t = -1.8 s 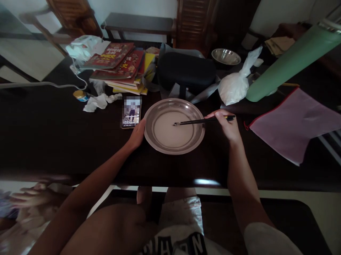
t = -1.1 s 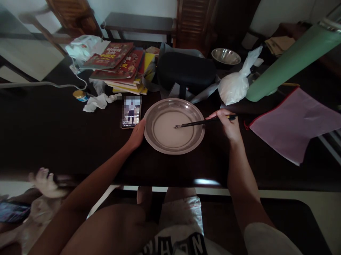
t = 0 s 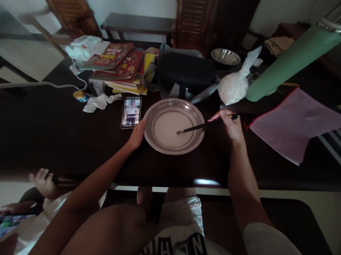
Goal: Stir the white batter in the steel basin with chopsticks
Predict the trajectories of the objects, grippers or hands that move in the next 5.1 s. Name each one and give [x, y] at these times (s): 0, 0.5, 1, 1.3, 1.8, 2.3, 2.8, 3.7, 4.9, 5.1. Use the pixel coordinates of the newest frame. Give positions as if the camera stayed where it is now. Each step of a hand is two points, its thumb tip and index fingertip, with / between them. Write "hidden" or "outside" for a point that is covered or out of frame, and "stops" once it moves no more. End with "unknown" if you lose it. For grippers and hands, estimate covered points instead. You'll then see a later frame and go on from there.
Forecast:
left hand: [147, 118]/[149, 128] [147, 117]/[149, 128] [147, 117]/[150, 128] [147, 117]/[149, 128] [147, 118]/[149, 128] [148, 118]/[147, 129] [145, 117]/[148, 128] [144, 118]/[150, 124] [142, 118]/[150, 121] [142, 119]/[150, 121]
right hand: [218, 110]/[211, 119] [211, 114]/[206, 121] [218, 109]/[211, 118] [217, 109]/[211, 117] [212, 114]/[206, 122] [217, 109]/[211, 118] [213, 112]/[207, 121] [219, 108]/[210, 117] [213, 111]/[205, 121] [215, 110]/[206, 120]

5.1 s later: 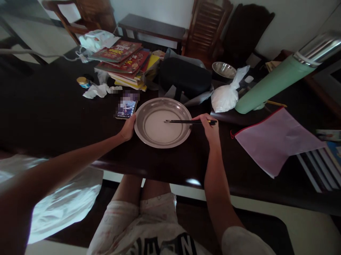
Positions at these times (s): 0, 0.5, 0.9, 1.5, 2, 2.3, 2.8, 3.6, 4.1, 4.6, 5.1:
pair of black chopsticks: [191, 122] [189, 126] [186, 126] [190, 123] [188, 131] [191, 130] [189, 132] [192, 123] [189, 134] [184, 134] [187, 131]
left hand: [135, 112]/[143, 116] [136, 112]/[141, 119] [138, 113]/[143, 118] [143, 109]/[145, 115] [142, 109]/[145, 114] [141, 108]/[143, 114] [140, 110]/[143, 114] stops
right hand: [199, 114]/[193, 122] [198, 115]/[191, 123] [196, 116]/[190, 124] [198, 116]/[194, 124] [203, 119]/[195, 126] [205, 121]/[198, 127] [204, 122]/[199, 128] [200, 110]/[199, 121] [201, 126]/[195, 134] [197, 131]/[191, 136] [199, 129]/[193, 134]

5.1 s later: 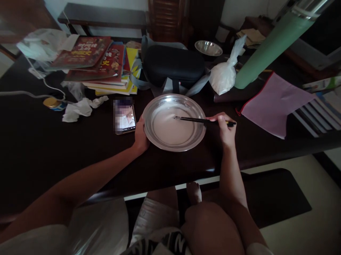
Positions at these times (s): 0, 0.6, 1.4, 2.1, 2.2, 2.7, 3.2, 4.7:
pair of black chopsticks: [205, 121] [202, 127] [200, 126] [201, 126] [205, 123] [209, 127] [202, 126] [202, 126]

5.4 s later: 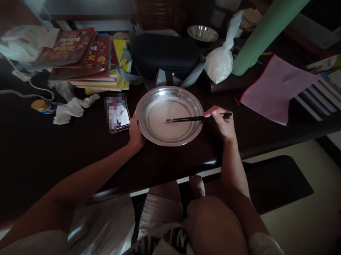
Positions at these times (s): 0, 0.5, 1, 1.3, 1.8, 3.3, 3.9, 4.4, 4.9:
pair of black chopsticks: [199, 118] [205, 114] [203, 118] [206, 118] [198, 117] [205, 115] [199, 116] [206, 118] [199, 116]

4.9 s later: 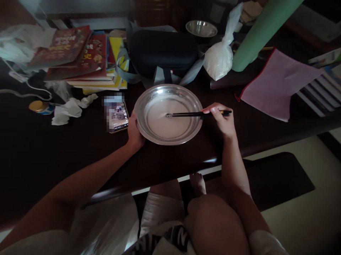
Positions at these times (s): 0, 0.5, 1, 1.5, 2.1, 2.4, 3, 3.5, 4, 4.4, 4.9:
pair of black chopsticks: [199, 114] [205, 115] [199, 115] [206, 115] [204, 113] [201, 114] [199, 116] [205, 115] [198, 116] [199, 114] [204, 117]
left hand: [138, 113]/[140, 113] [138, 112]/[141, 113] [138, 112]/[141, 113] [138, 112]/[140, 114] [137, 109]/[141, 114] [137, 111]/[140, 111] [133, 107]/[141, 113] [134, 109]/[141, 115] stops
right hand: [212, 107]/[206, 114] [216, 104]/[209, 113] [214, 106]/[206, 114] [218, 103]/[210, 113] [216, 105]/[208, 113] [214, 106]/[207, 113] [213, 107]/[206, 114] [216, 104]/[208, 113] [212, 107]/[205, 115] [213, 106]/[206, 114] [216, 104]/[208, 114]

